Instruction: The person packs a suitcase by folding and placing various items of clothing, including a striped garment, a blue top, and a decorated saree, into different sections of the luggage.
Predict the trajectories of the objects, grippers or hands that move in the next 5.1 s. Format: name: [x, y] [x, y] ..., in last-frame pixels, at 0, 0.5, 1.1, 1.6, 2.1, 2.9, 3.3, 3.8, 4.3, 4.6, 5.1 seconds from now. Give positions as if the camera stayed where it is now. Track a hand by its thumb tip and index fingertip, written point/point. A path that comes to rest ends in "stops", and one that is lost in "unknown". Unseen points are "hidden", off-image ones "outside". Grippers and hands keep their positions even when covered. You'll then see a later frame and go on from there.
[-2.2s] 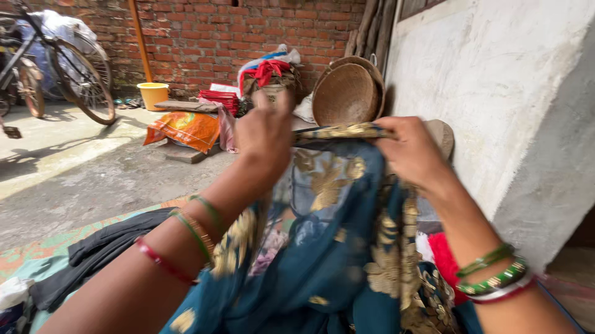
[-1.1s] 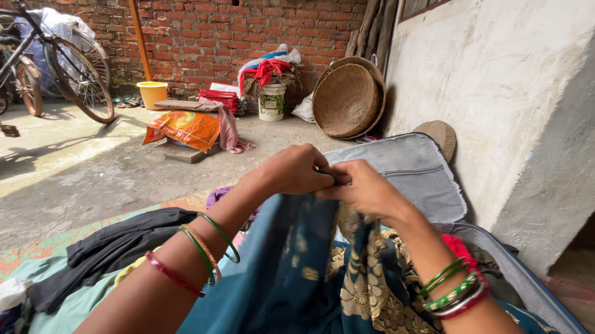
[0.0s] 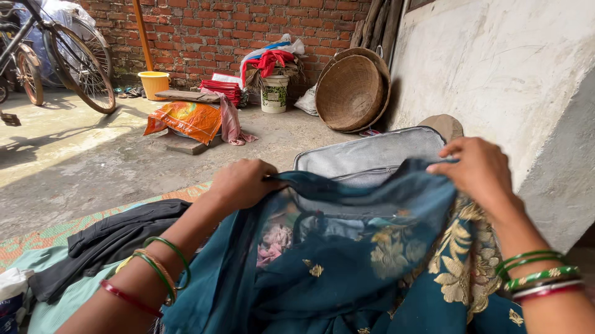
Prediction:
teal saree with gold embroidery: [339, 264] [317, 276] [322, 262] [306, 252] [302, 281] [351, 286] [386, 300] outside [317, 333] [307, 300] [305, 282]
left hand: [284, 184]/[275, 180] [306, 208]/[303, 200] [217, 185]/[230, 190] [279, 203]/[265, 213] [378, 245]/[373, 279] [368, 269]/[365, 294] [379, 222]/[350, 244] [312, 286]/[303, 294] [191, 315]/[181, 318] [191, 312]/[181, 303] [196, 306]/[186, 301]
right hand: [424, 168]/[440, 154] [328, 205]/[330, 205] [387, 174]/[383, 178] [350, 159]/[360, 135] [384, 221]/[370, 219] [409, 276]/[400, 269] [510, 120]/[500, 122] [376, 256]/[376, 257] [233, 279]/[230, 278] [201, 289]/[200, 287] [232, 270]/[232, 267]

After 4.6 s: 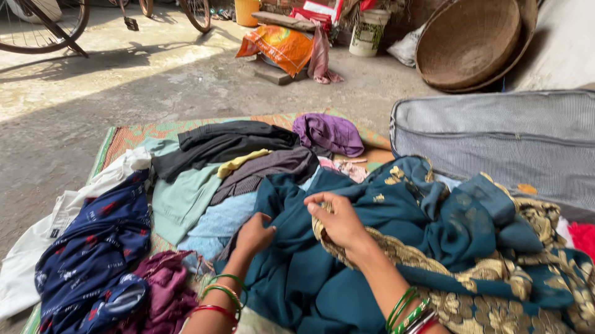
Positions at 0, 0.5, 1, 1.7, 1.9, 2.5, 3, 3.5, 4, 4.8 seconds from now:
teal saree with gold embroidery: [400, 246] [400, 229] [403, 244] [459, 251] [471, 268] [459, 271] [443, 263] [434, 257] [428, 260] [429, 262]
left hand: [275, 227]/[266, 218] [282, 223]/[272, 217] [359, 204]/[362, 185] [480, 139]/[448, 110] [505, 193]/[476, 155] [448, 195]/[438, 198] [444, 186]/[438, 188] [442, 185]/[453, 193] [439, 194]/[448, 198] [461, 189]/[451, 187]
right hand: [308, 207]/[304, 205] [332, 198]/[330, 196] [368, 203]/[359, 203] [540, 163]/[535, 159] [523, 173]/[505, 175] [494, 234]/[480, 238] [472, 193]/[480, 201] [451, 180]/[457, 185] [448, 192]/[450, 186] [453, 189]/[459, 190]

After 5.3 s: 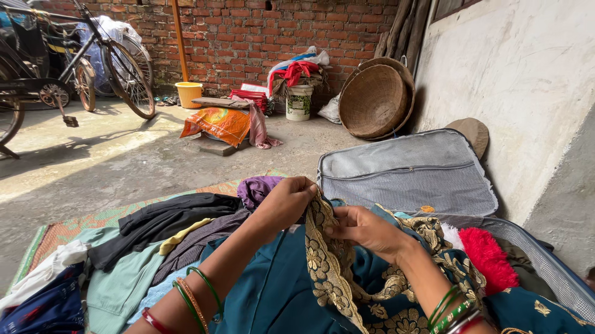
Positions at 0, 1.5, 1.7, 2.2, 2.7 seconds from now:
teal saree with gold embroidery: [330, 274] [314, 151] [307, 168] [305, 181] [306, 182]
left hand: [317, 187]/[320, 199] [264, 10]/[262, 20] [276, 53]/[275, 62] [296, 71]/[298, 79] [305, 51]/[305, 64]
right hand: [324, 233]/[314, 226] [355, 140]/[351, 126] [343, 172]/[347, 156] [345, 177]/[337, 188] [346, 180]/[355, 177]

